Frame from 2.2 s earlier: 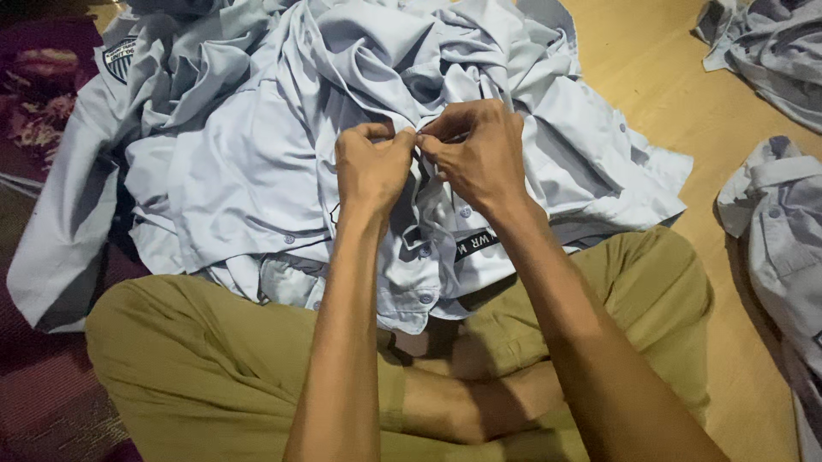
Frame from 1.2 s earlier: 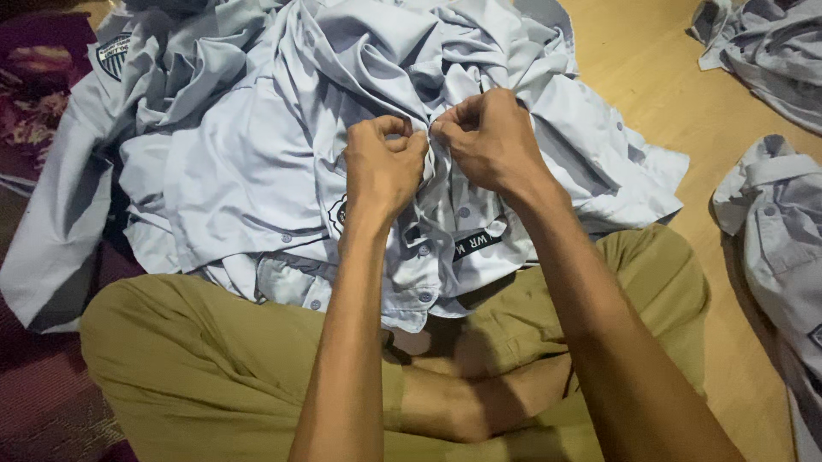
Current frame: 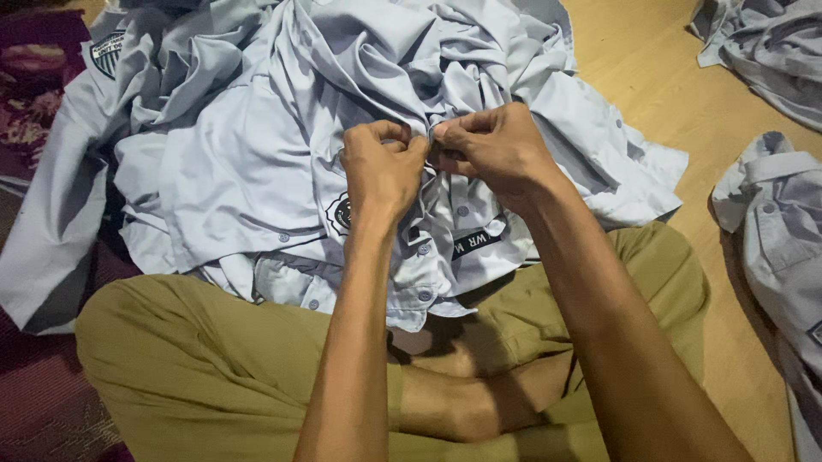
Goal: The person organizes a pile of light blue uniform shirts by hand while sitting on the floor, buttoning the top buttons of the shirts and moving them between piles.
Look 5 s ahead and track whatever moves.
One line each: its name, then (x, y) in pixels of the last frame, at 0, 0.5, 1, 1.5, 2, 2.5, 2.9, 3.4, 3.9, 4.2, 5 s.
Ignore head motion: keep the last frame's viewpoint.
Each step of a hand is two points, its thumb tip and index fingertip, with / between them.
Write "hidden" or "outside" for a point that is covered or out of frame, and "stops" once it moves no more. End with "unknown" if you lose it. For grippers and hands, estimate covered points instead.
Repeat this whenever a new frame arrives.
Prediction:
right hand: (431, 133)/(433, 132) (424, 138)/(421, 137) (429, 138)/(426, 136) (430, 135)/(427, 134) (419, 136)/(425, 136) (420, 150)/(424, 130) (425, 146)/(425, 129) (419, 145)/(419, 132) (440, 140)/(427, 137) (438, 133)/(432, 125) (426, 123)/(430, 130)

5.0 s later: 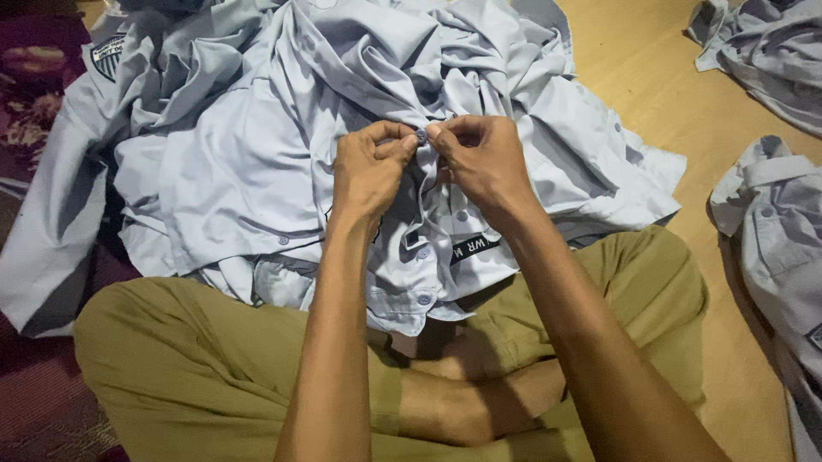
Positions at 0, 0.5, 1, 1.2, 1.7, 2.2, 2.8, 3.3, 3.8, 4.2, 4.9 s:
light blue uniform shirt with black name tag: (419, 155) (418, 156) (419, 159) (417, 159) (429, 153) (428, 160) (420, 173) (422, 157) (421, 165) (423, 167) (424, 155)
left hand: (410, 143)/(416, 139) (430, 146)/(402, 126) (416, 157)/(407, 160) (405, 146)/(380, 167) (389, 138)/(386, 113) (411, 163)/(398, 153) (420, 175)/(406, 171) (436, 134)/(416, 133) (401, 164)/(373, 120) (413, 180)/(359, 118) (434, 153)/(427, 71)
right hand: (425, 128)/(429, 135) (445, 128)/(443, 134) (455, 92)/(506, 84) (469, 91)/(483, 90) (587, 123)/(570, 134) (474, 110)/(486, 52) (428, 128)/(432, 123) (396, 48)/(394, 34) (491, 20)/(528, 1) (521, 37)/(521, 41) (404, 38)/(402, 18)

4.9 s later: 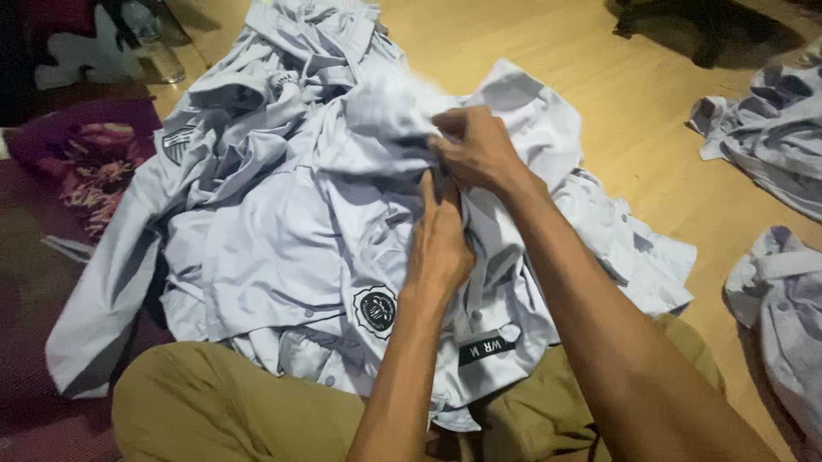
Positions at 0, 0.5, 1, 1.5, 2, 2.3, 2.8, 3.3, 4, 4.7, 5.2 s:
light blue uniform shirt with black name tag: (446, 241) (436, 250) (437, 258) (439, 253) (432, 253) (433, 254) (439, 252) (448, 250) stops
left hand: (455, 242)/(452, 174) (418, 256)/(404, 244) (406, 273)/(367, 236) (419, 228)/(415, 225) (379, 209)/(385, 211) (403, 208)/(395, 204) (395, 191)/(392, 191) (453, 201)/(444, 204) (445, 190)/(440, 178) (451, 195)/(447, 192) (452, 193)/(449, 192)
right hand: (433, 141)/(432, 124) (524, 187)/(523, 183) (507, 203)/(521, 227) (444, 232)/(443, 222) (453, 238)/(446, 230) (445, 239)/(445, 238) (480, 199)/(481, 204) (473, 196)/(472, 201) (462, 199)/(461, 202) (472, 198)/(468, 197) (462, 201)/(459, 201)

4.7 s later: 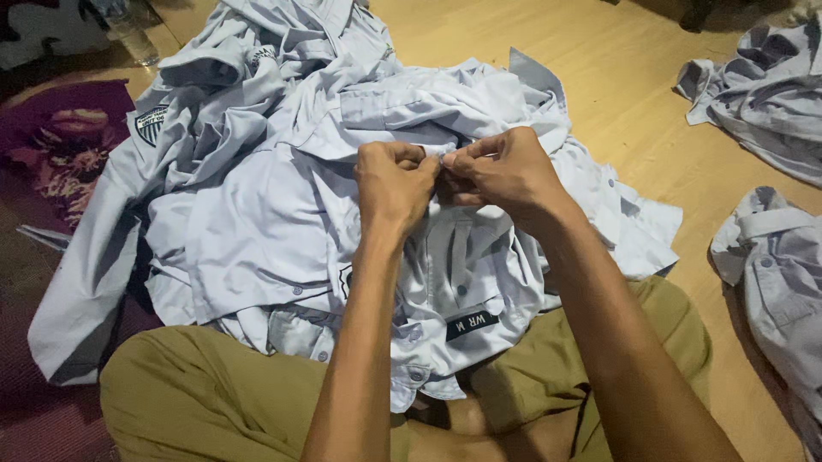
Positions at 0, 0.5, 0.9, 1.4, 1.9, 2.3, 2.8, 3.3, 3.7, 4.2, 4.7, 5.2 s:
left hand: (432, 164)/(427, 161) (432, 160)/(429, 161) (429, 162)/(426, 158) (427, 173)/(435, 166) (427, 179)/(433, 174) (437, 182)/(435, 172) (433, 189)/(439, 175) (436, 181)/(437, 171) (429, 185)/(433, 177) (437, 213)/(431, 219) (442, 205)/(416, 173) (338, 181)/(343, 151)
right hand: (451, 163)/(448, 163) (442, 167)/(440, 168) (444, 166)/(443, 172) (438, 168)/(439, 170) (438, 181)/(438, 177) (441, 180)/(440, 178) (435, 177)/(437, 179) (450, 178)/(447, 176) (447, 179)/(444, 178) (450, 190)/(450, 193) (457, 161)/(467, 131) (581, 119)/(565, 136)

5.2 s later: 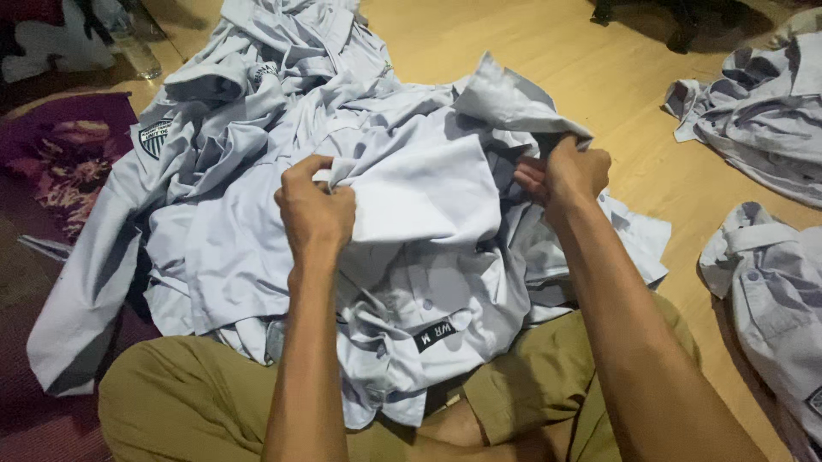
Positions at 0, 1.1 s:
left hand: (338, 195)/(343, 167) (330, 226)/(309, 218)
right hand: (572, 138)/(557, 154) (555, 165)/(573, 168)

